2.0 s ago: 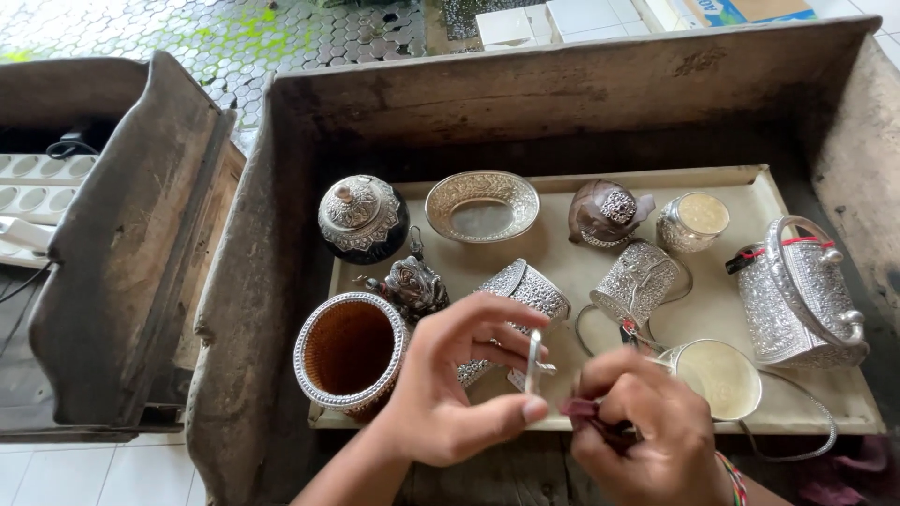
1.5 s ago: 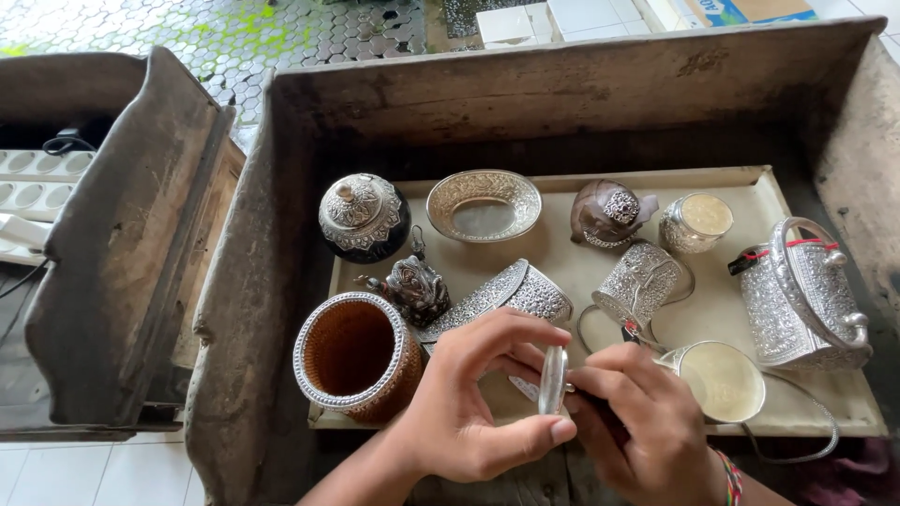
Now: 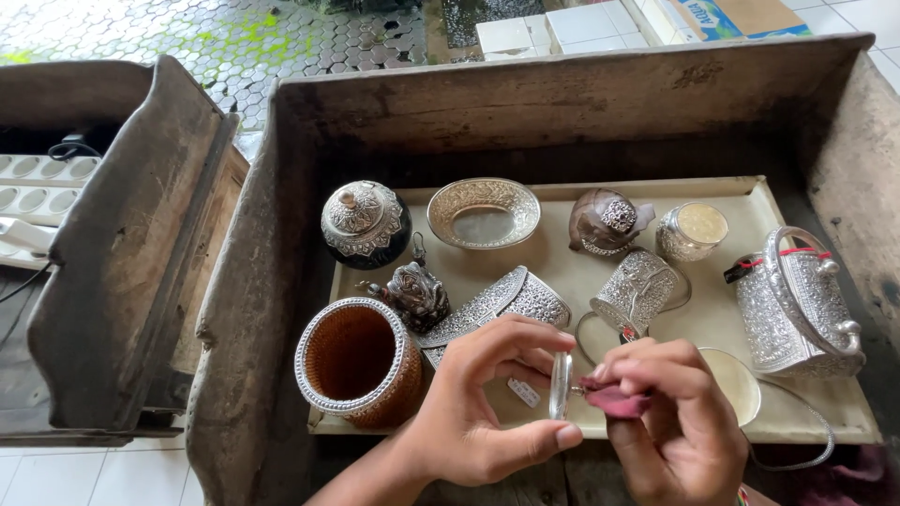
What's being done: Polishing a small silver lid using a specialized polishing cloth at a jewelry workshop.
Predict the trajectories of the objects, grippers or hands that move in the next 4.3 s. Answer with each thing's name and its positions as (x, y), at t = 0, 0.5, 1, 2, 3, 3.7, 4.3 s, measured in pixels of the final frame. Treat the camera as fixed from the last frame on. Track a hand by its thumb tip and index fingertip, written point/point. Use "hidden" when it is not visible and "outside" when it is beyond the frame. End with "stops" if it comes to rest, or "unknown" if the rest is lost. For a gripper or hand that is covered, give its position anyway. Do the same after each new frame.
small round silver lid: (561, 387) (576, 404) (568, 380) (579, 403) (575, 404) (540, 375) (555, 369)
maroon polishing cloth: (616, 399) (611, 409) (591, 457) (598, 420) (599, 441) (571, 386) (573, 377)
left hand: (577, 435)/(576, 347) (579, 458)/(591, 369) (572, 427)/(575, 344) (602, 459)/(587, 366) (591, 456)/(597, 385) (558, 374)/(547, 354) (569, 393)/(552, 361)
right hand: (616, 396)/(624, 376) (596, 425)/(604, 416) (599, 453)/(593, 449) (594, 379)/(593, 405) (584, 385)/(544, 391) (564, 397)/(569, 382) (580, 393)/(580, 375)

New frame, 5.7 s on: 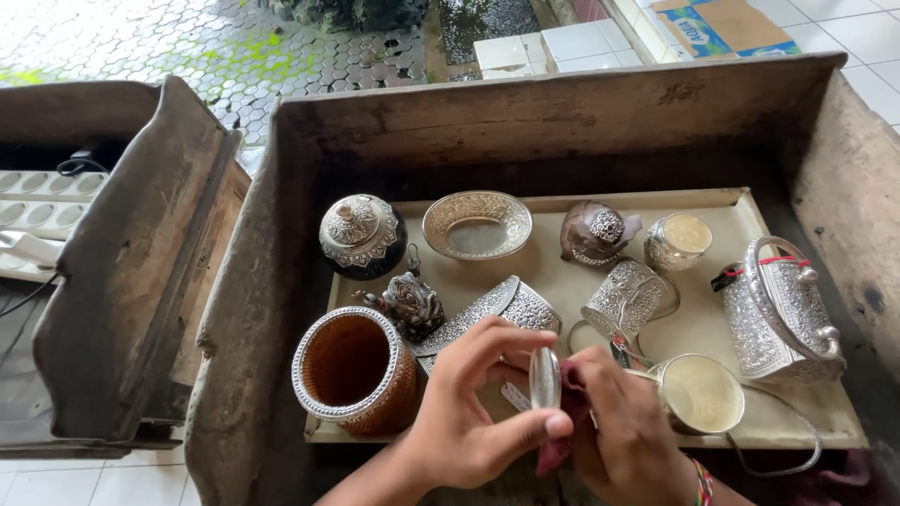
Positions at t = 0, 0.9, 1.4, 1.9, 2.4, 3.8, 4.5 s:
small round silver lid: (544, 381) (542, 380) (544, 377) (564, 400) (540, 383) (556, 399) (557, 399)
maroon polishing cloth: (565, 410) (588, 412) (568, 408) (602, 419) (550, 446) (590, 429) (589, 424)
left hand: (566, 421)/(557, 342) (560, 422)/(553, 340) (561, 419)/(552, 336) (574, 440)/(581, 369) (556, 397)/(555, 358) (549, 435)/(569, 357) (555, 425)/(569, 374)
right hand: (561, 416)/(560, 372) (598, 393)/(581, 376) (569, 389)/(563, 370) (596, 395)/(548, 359) (557, 412)/(546, 395) (573, 391)/(558, 400) (576, 389)/(563, 409)

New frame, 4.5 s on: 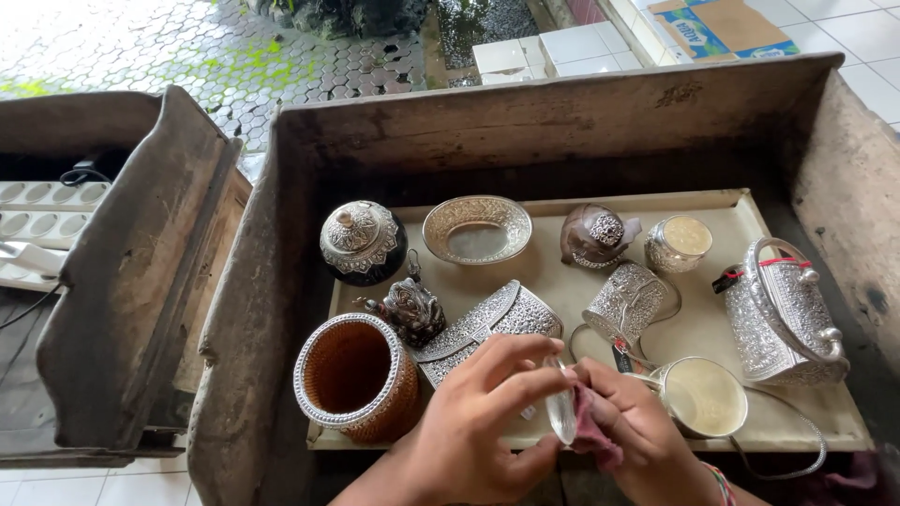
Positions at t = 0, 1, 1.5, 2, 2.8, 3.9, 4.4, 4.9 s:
small round silver lid: (561, 403) (560, 403) (551, 421) (551, 418) (559, 419) (557, 410) (552, 407) (562, 416)
maroon polishing cloth: (593, 429) (585, 440) (581, 457) (586, 459) (586, 455) (591, 442) (584, 422) (603, 439)
left hand: (559, 429)/(572, 379) (572, 417)/(590, 383) (583, 484)/(563, 387) (583, 473)/(565, 384) (581, 467)/(569, 372) (585, 465)/(562, 360) (582, 459)/(556, 355) (602, 478)/(566, 364)
right hand: (580, 394)/(568, 413) (574, 390)/(572, 415) (567, 442)/(552, 418) (571, 442)/(545, 413) (569, 433)/(552, 412) (572, 415)/(567, 433) (582, 417)/(572, 399) (587, 461)/(557, 410)

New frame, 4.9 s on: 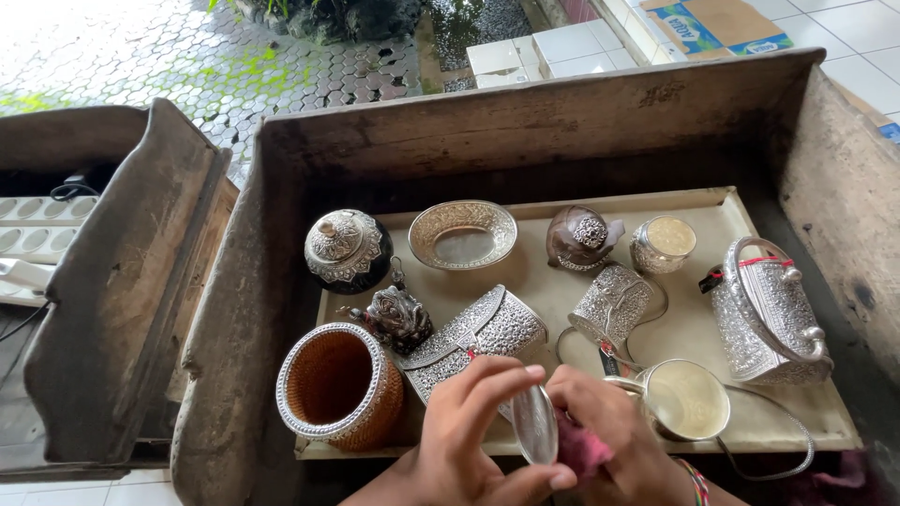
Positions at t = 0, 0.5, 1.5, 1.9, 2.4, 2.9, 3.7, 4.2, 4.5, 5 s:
small round silver lid: (534, 423) (525, 415) (529, 418) (530, 415) (524, 396) (546, 432) (523, 402) (540, 406) (529, 398) (505, 330)
maroon polishing cloth: (581, 444) (576, 438) (578, 440) (576, 426) (559, 425) (583, 417) (552, 416) (583, 414) (566, 416) (529, 361)
left hand: (572, 486)/(540, 370) (557, 470)/(533, 364) (558, 476)/(536, 366) (558, 469)/(537, 365) (550, 440)/(528, 354) (556, 487)/(565, 385) (548, 453)/(527, 354) (566, 448)/(559, 363) (553, 443)/(534, 352) (492, 325)/(526, 323)
right hand: (562, 467)/(538, 415) (548, 417)/(544, 429) (551, 446)/(545, 406) (558, 422)/(531, 408) (557, 408)/(543, 388) (573, 406)/(558, 418) (550, 415)/(546, 398) (583, 410)/(556, 380) (554, 410)/(553, 388) (529, 365)/(527, 362)

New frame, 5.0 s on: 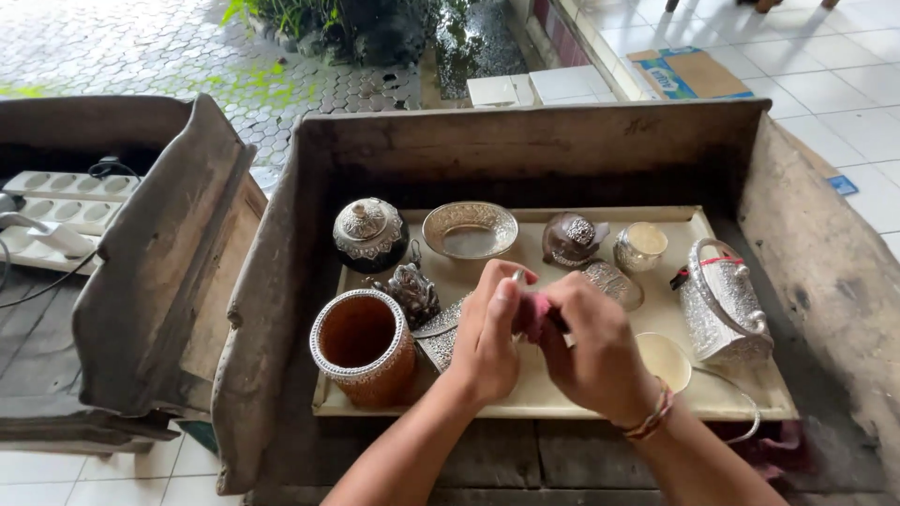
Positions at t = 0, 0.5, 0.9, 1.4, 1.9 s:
small round silver lid: (516, 291) (527, 320) (491, 318) (493, 323) (516, 330)
maroon polishing cloth: (536, 312) (544, 340) (568, 329) (594, 323) (552, 334)
left hand: (508, 281)/(532, 290) (526, 351)/(525, 299) (460, 291)/(514, 292) (466, 285)/(521, 293) (499, 305)/(528, 296)
right hand: (536, 314)/(534, 314) (559, 333)/(540, 353) (563, 340)/(572, 334) (596, 331)/(600, 320) (552, 343)/(536, 332)

